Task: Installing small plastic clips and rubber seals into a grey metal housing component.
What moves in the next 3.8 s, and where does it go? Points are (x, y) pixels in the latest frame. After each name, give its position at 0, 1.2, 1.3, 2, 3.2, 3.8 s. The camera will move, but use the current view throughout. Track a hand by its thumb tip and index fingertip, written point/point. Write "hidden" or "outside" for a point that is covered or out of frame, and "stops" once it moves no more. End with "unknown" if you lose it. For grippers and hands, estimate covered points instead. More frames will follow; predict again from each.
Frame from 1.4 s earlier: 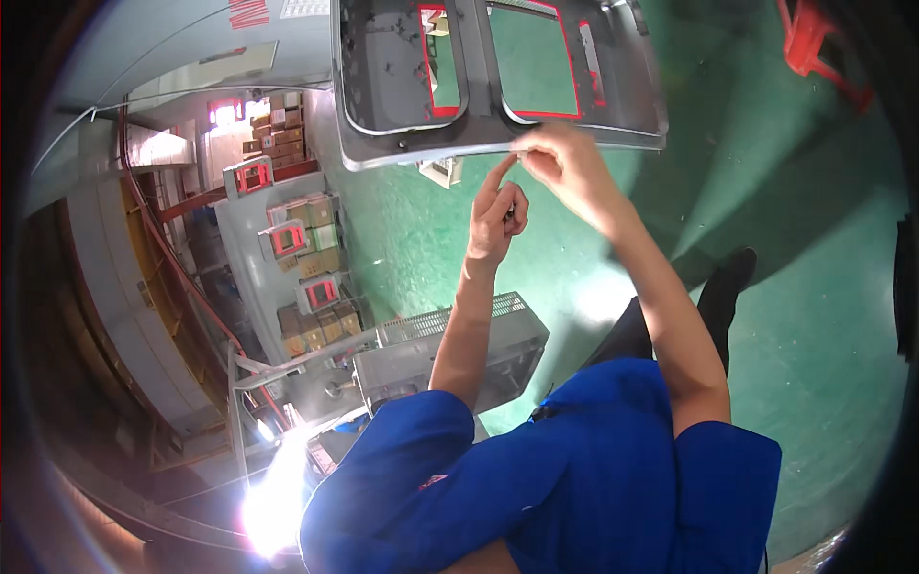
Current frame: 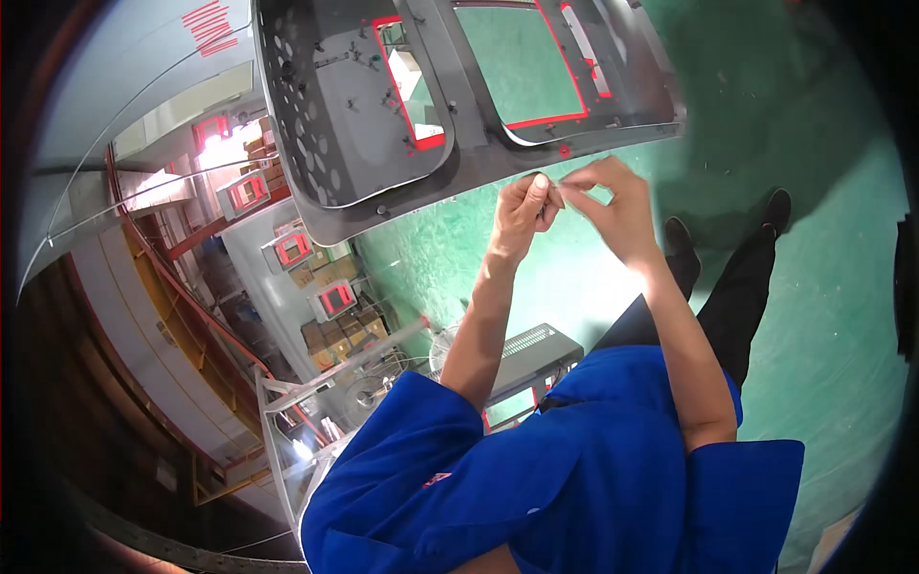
grey housing panel with red-edged openings: (462, 93) (462, 93) (462, 93) (431, 95) (520, 1) (486, 56)
small black plastic clip: (556, 184) (593, 194) (593, 192) (667, 116) hidden hidden
left hand: (539, 173)/(555, 203) (592, 200)/(590, 218) (594, 199)/(591, 216) (610, 184)/(614, 200) (708, 157)/(713, 117) (666, 147)/(655, 140)
right hand: (569, 187)/(574, 182) (606, 192)/(604, 193) (607, 192)/(605, 194) (670, 113)/(667, 115) (717, 141)/(716, 143) (691, 137)/(693, 136)

